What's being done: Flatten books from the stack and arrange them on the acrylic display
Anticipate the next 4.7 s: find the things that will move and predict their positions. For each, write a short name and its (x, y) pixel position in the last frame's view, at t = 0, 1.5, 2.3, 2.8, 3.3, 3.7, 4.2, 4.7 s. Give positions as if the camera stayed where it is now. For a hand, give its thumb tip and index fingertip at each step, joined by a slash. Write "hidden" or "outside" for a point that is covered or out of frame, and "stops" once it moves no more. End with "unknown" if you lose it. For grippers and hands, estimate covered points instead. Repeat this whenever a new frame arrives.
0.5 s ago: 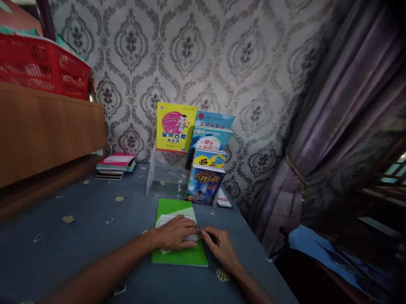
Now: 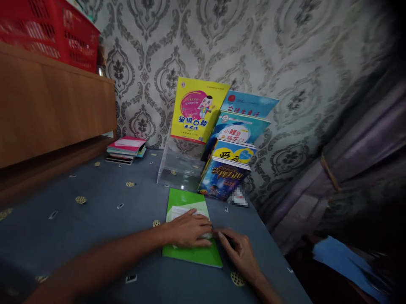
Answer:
left hand: (212, 248)/(213, 234) (207, 244)/(213, 242) (208, 257)/(214, 256) (209, 271)/(212, 265) (195, 286)/(200, 270) (169, 273)/(178, 268) (163, 269)/(169, 266) (161, 238)/(174, 245)
right hand: (217, 231)/(211, 237) (220, 237)/(215, 241) (219, 246)/(215, 253) (219, 254)/(214, 257) (219, 255)/(213, 253) (217, 257)/(209, 252) (190, 274)/(181, 269) (213, 266)/(202, 255)

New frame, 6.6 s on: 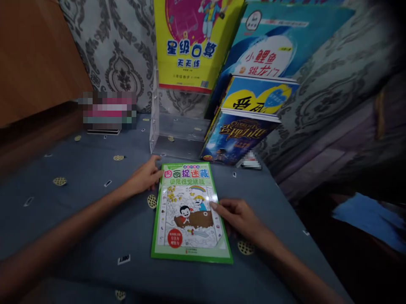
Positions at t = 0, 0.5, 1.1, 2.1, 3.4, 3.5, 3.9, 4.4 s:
green picture puzzle book: (190, 208) (189, 209) (189, 209) (178, 218) (179, 215) (179, 213) (175, 210) (176, 218)
left hand: (168, 172)/(166, 165) (179, 181)/(181, 170) (178, 183)/(180, 173) (175, 189)/(181, 179) (165, 177)/(166, 168) (164, 177)/(163, 169) (161, 173)/(159, 166) (164, 178)/(163, 166)
right hand: (209, 204)/(218, 220) (183, 188)/(179, 177) (186, 185)/(187, 172) (194, 198)/(191, 186) (201, 227)/(195, 205) (200, 224)/(194, 203) (200, 195)/(202, 173) (205, 189)/(201, 176)

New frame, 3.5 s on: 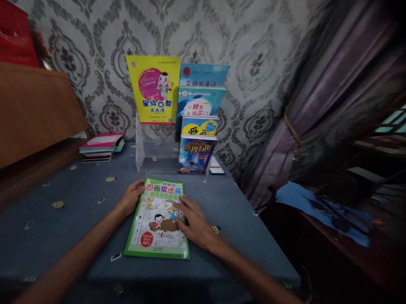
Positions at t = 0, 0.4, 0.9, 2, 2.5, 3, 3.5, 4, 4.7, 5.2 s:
green picture puzzle book: (161, 214) (158, 212) (159, 217) (148, 198) (150, 198) (149, 197) (147, 199) (153, 205) (157, 202) (156, 203)
left hand: (149, 187)/(148, 181) (146, 185)/(145, 180) (149, 187)/(148, 179) (169, 213)/(178, 203) (177, 209)/(176, 206) (174, 207)/(177, 205) (172, 205)/(175, 204) (151, 190)/(150, 188) (150, 229)/(160, 214) (150, 239)/(158, 229)
right hand: (177, 219)/(172, 204) (176, 197)/(177, 181) (178, 190)/(177, 184) (181, 194)/(181, 197) (183, 193)/(175, 192) (182, 194)/(175, 194) (178, 211)/(176, 210) (185, 194)/(178, 195) (185, 189)/(177, 185) (170, 211)/(162, 208)

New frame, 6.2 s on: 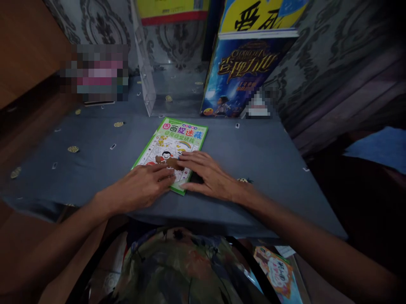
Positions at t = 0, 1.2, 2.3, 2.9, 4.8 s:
green picture puzzle book: (172, 153) (173, 159) (179, 148) (179, 144) (179, 117)
left hand: (168, 187)/(175, 182) (167, 135)/(168, 126) (161, 122)/(166, 120) (159, 120)/(167, 119) unknown
right hand: (180, 188)/(174, 164) (187, 167)/(191, 138) (203, 143)/(207, 126) (204, 137)/(197, 136) (208, 132)/(201, 134)

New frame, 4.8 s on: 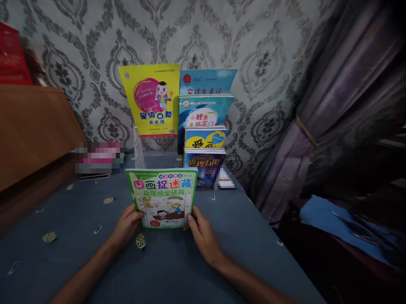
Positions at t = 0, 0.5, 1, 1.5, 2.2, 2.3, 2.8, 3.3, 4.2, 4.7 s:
green picture puzzle book: (164, 200) (166, 197) (160, 204) (156, 193) (149, 148) (150, 148) (148, 129) (156, 124) (155, 128) (156, 129)
right hand: (187, 214)/(183, 215) (188, 206)/(184, 196) (182, 205)/(177, 200) (177, 196)/(173, 193) (168, 151)/(163, 139) (169, 153)/(163, 143) (167, 136)/(164, 134) unknown

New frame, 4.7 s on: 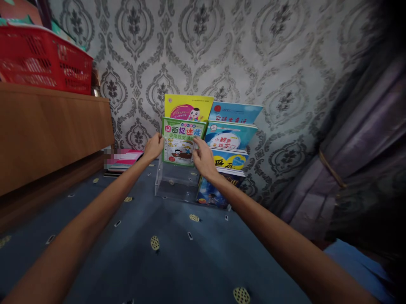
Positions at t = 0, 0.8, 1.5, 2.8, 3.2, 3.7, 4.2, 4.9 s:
pink book: (124, 157) (124, 157) (126, 156) (129, 159) (129, 190) (128, 196) (123, 219) (131, 252)
left hand: (162, 138)/(164, 140) (161, 147)/(162, 144) (135, 170)/(131, 159) (125, 164)/(123, 167) (134, 185)/(131, 193) (129, 185)/(126, 179) (128, 202)/(129, 192) (146, 225)/(153, 212)
right hand: (194, 151)/(189, 138) (190, 173)/(183, 161) (174, 220)/(167, 213) (173, 222)/(166, 218) (173, 221)/(165, 218) stops

